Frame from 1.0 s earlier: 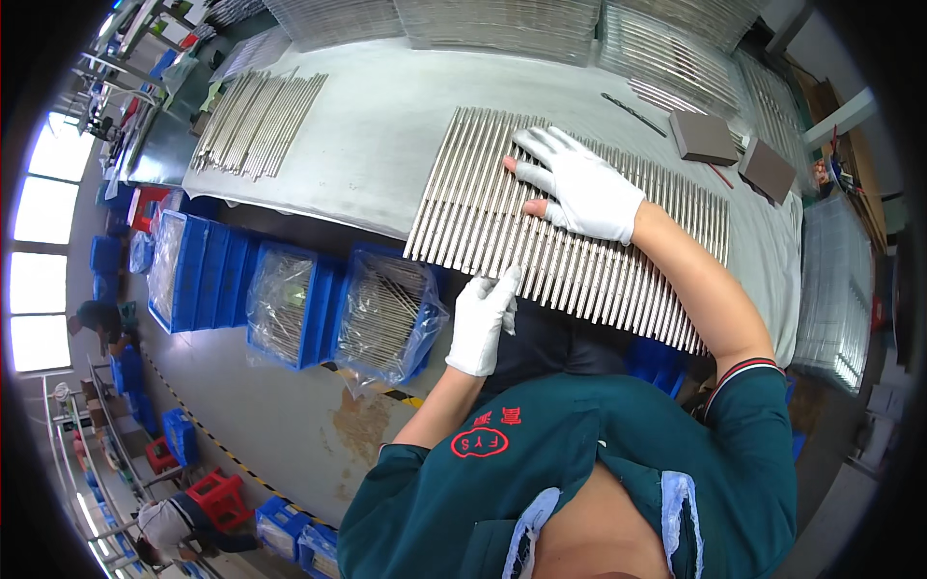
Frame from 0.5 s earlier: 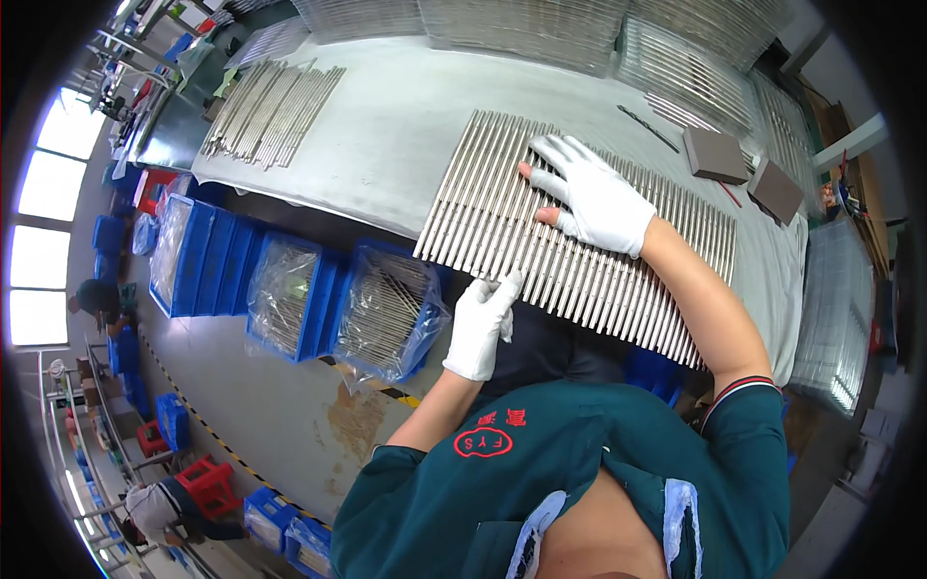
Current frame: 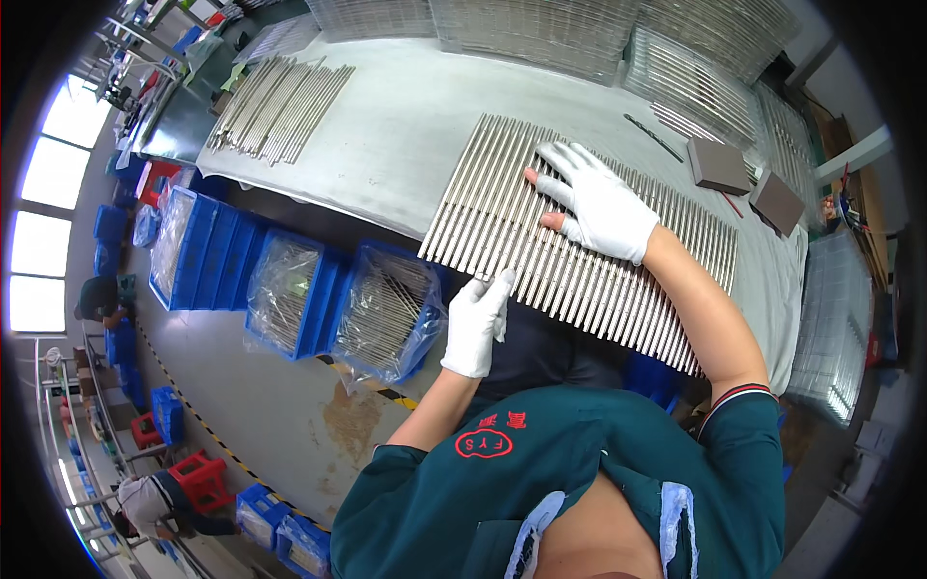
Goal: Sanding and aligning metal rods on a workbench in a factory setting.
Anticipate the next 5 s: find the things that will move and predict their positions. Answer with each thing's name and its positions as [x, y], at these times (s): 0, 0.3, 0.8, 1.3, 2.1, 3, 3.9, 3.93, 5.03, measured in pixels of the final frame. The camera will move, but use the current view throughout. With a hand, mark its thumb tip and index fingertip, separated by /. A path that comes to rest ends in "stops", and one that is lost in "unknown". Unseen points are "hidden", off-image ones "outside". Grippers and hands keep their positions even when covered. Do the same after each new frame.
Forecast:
left hand: [505, 273]/[505, 288] [504, 272]/[504, 293] [492, 260]/[493, 274] [486, 263]/[489, 285] [476, 250]/[479, 263] [473, 250]/[477, 264] [463, 251]/[468, 268] [463, 251]/[469, 269] [450, 242]/[458, 253]

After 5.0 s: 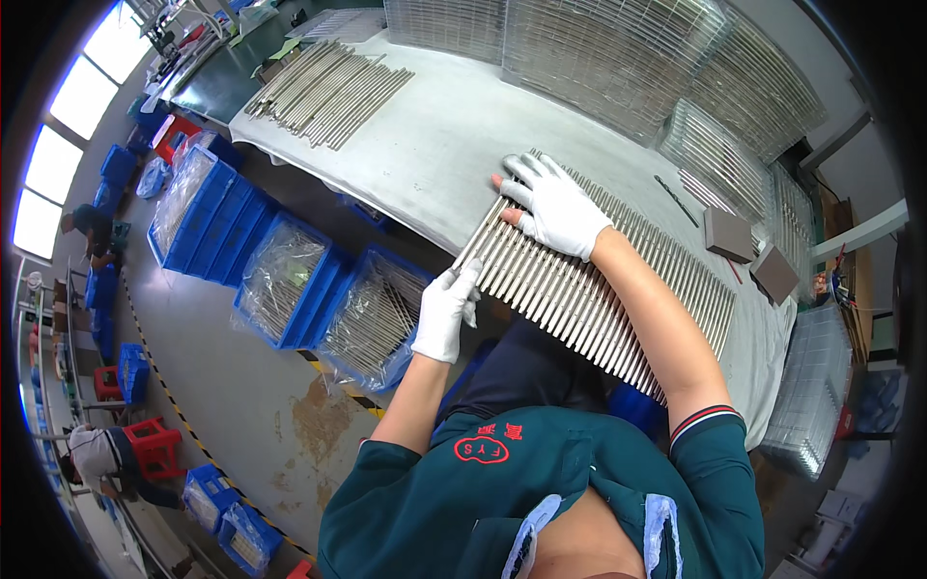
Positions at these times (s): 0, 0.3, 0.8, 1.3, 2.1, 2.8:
left hand: [476, 262]/[479, 273] [483, 265]/[484, 272] [475, 255]/[478, 268] [460, 250]/[465, 271] [468, 255]/[471, 278] [460, 252]/[465, 271]

